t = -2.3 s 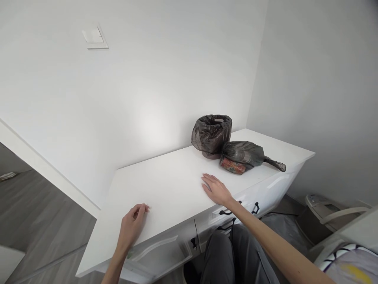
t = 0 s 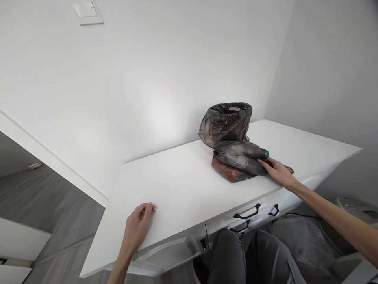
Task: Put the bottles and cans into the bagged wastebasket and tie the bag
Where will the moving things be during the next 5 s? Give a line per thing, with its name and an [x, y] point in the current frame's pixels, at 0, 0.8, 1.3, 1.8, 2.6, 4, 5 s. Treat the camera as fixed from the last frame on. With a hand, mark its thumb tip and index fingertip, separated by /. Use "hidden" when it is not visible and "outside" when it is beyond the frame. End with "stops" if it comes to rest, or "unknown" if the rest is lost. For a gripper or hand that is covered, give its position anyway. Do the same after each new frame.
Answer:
translucent black plastic bag: [241, 161] [179, 176] [178, 176] [182, 179] [179, 184] [169, 185] [176, 181]
left hand: [152, 204]/[155, 212] [152, 206]/[155, 214] [153, 206]/[156, 215] [178, 205]/[179, 195] [151, 189]/[149, 184] [120, 166]/[126, 169] [160, 197]/[161, 190]
right hand: [260, 160]/[260, 163] [206, 190]/[196, 187] [195, 191]/[195, 190] [198, 189]/[201, 187] [203, 167]/[206, 168] [208, 135]/[205, 143] [197, 129]/[194, 138]

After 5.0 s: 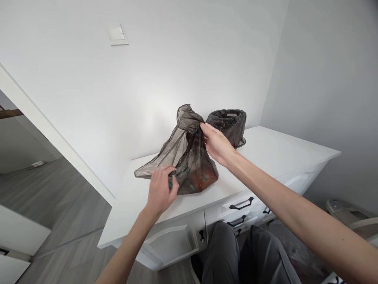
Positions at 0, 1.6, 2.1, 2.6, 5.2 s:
translucent black plastic bag: [184, 156] [180, 185] [180, 182] [180, 182] [185, 191]
clear bottle with teal cap: hidden [135, 189] [120, 171] [131, 165] [131, 165]
left hand: [170, 175]/[171, 169] [134, 201]/[125, 190] [115, 164]/[107, 177] [130, 163]/[114, 162] unknown
right hand: [200, 122]/[197, 130] [196, 173]/[192, 172] [196, 172]/[192, 169] [197, 171]/[193, 168] [219, 169]/[216, 175]

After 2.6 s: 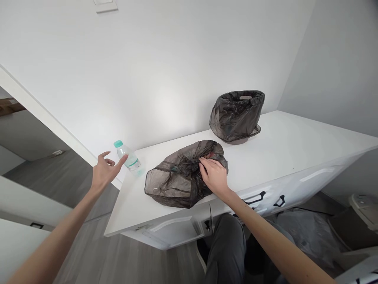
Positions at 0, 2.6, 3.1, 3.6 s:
translucent black plastic bag: [183, 175] [189, 185] stops
right hand: [202, 164]/[197, 161] [227, 162]/[223, 168] stops

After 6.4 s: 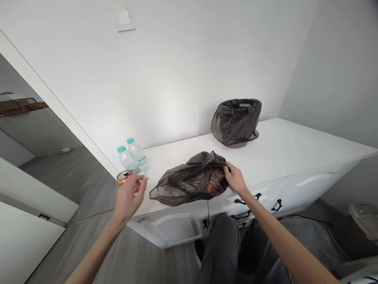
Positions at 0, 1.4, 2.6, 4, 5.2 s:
translucent black plastic bag: [190, 180] [195, 183] [194, 184] [180, 215] [203, 191]
orange soda can: [215, 182] [141, 196] [121, 195] stops
left hand: [152, 179]/[152, 177] [146, 199]/[133, 189] [142, 210]/[136, 202] unknown
right hand: [224, 165]/[222, 170] [225, 166]/[221, 169] [226, 167]/[222, 171] [212, 181]/[210, 177] [229, 162]/[222, 154]

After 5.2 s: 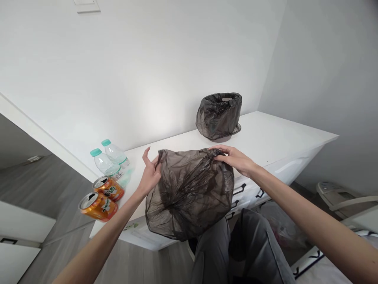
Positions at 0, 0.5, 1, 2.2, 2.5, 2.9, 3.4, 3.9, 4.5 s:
translucent black plastic bag: [189, 192] [196, 174] [209, 181] [182, 176] [188, 174] [193, 182] [180, 182] [177, 177] [180, 176]
left hand: [164, 164]/[150, 149] [165, 158]/[151, 141] [185, 214]/[191, 190] [205, 182]/[209, 167] [175, 176]/[174, 167] [194, 187]/[198, 175] [175, 202]/[179, 191] [178, 189]/[182, 187] [181, 181]/[184, 170]
right hand: [214, 159]/[206, 152] [220, 154]/[219, 142] [239, 183]/[231, 164] [219, 169]/[222, 169] [225, 176]/[226, 171] [222, 184]/[222, 177] [171, 163]/[174, 167] [183, 188]/[178, 166] [187, 167]/[182, 161]

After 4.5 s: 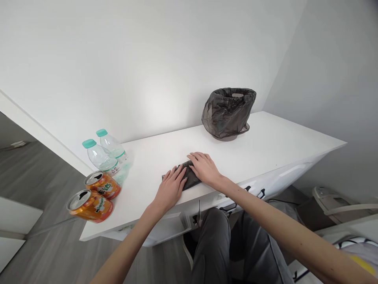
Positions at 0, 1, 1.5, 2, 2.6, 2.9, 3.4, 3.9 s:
translucent black plastic bag: [185, 175] [208, 162] [242, 153] [250, 149] [253, 148] stops
left hand: [186, 180]/[189, 168] [160, 176]/[160, 170] [165, 176]/[164, 170] [167, 176]/[165, 172] [171, 177]/[170, 174] [175, 183]/[168, 172] [173, 183]/[168, 170] [168, 184]/[164, 172]
right hand: [193, 165]/[187, 158] [199, 170]/[196, 161] [241, 149]/[241, 139] [238, 146]/[243, 139] [192, 176]/[191, 164] [192, 178]/[190, 165] unknown

